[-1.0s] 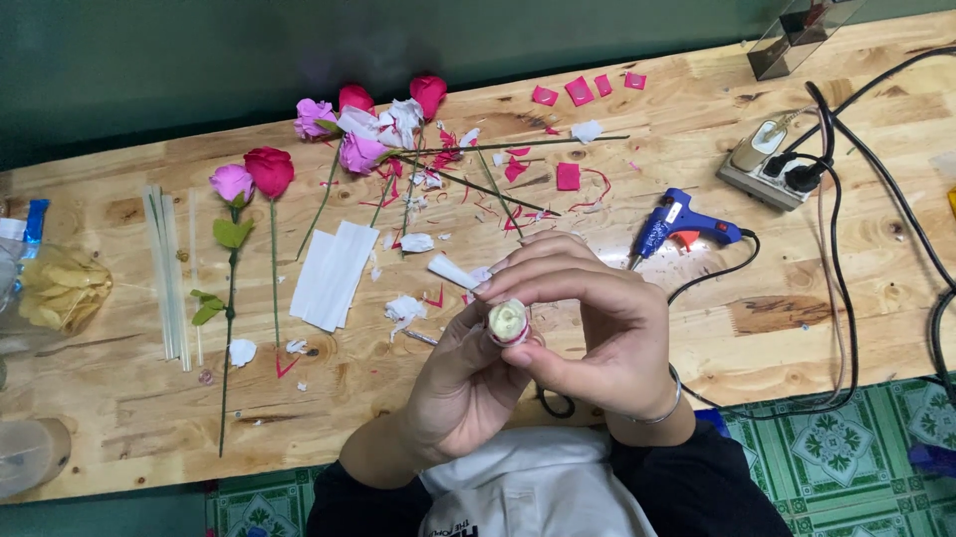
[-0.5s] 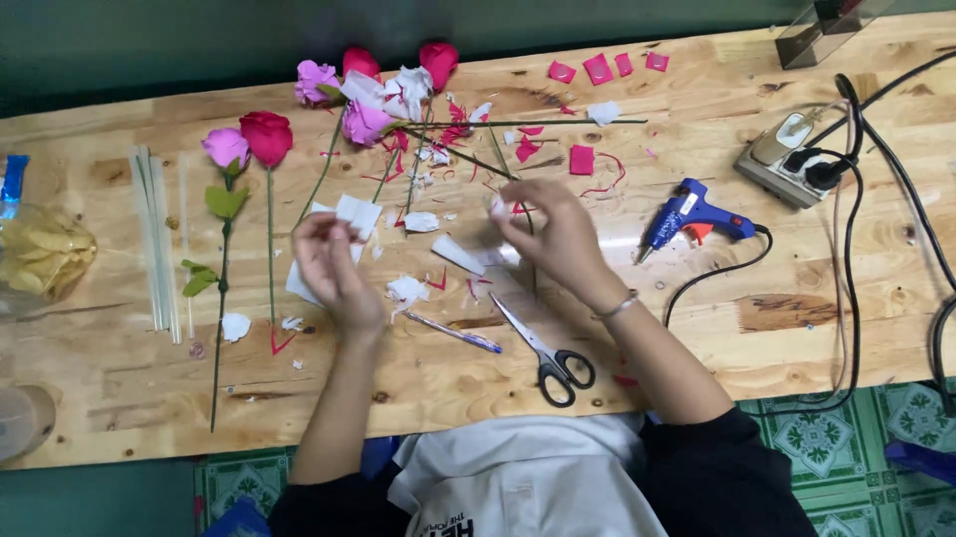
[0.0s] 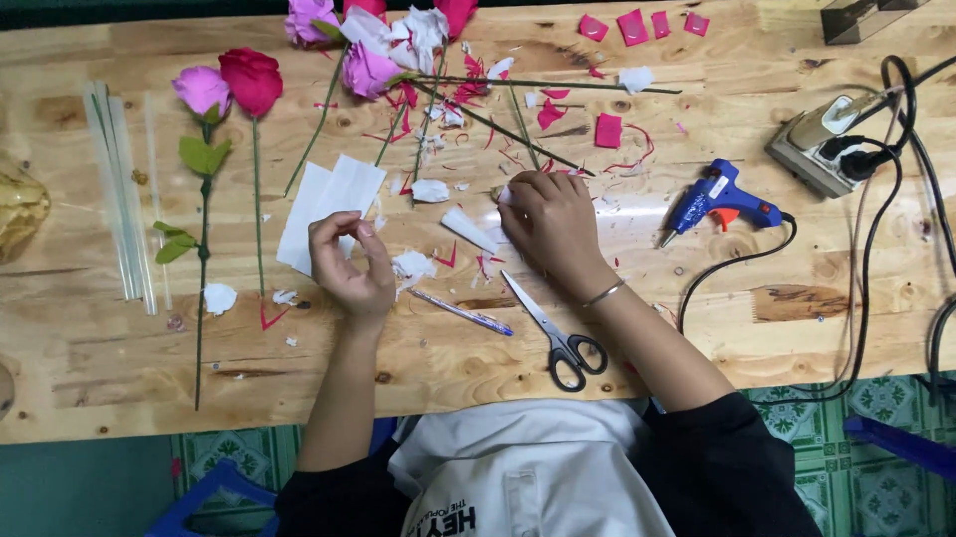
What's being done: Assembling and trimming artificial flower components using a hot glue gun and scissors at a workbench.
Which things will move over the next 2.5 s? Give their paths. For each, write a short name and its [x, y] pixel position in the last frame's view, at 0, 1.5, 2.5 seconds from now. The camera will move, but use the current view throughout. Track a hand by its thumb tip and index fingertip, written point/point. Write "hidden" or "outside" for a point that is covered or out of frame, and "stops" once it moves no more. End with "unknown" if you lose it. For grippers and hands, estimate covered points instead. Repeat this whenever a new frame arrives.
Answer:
left hand: [361, 225]/[353, 213] [371, 223]/[371, 214] [378, 225]/[376, 218]

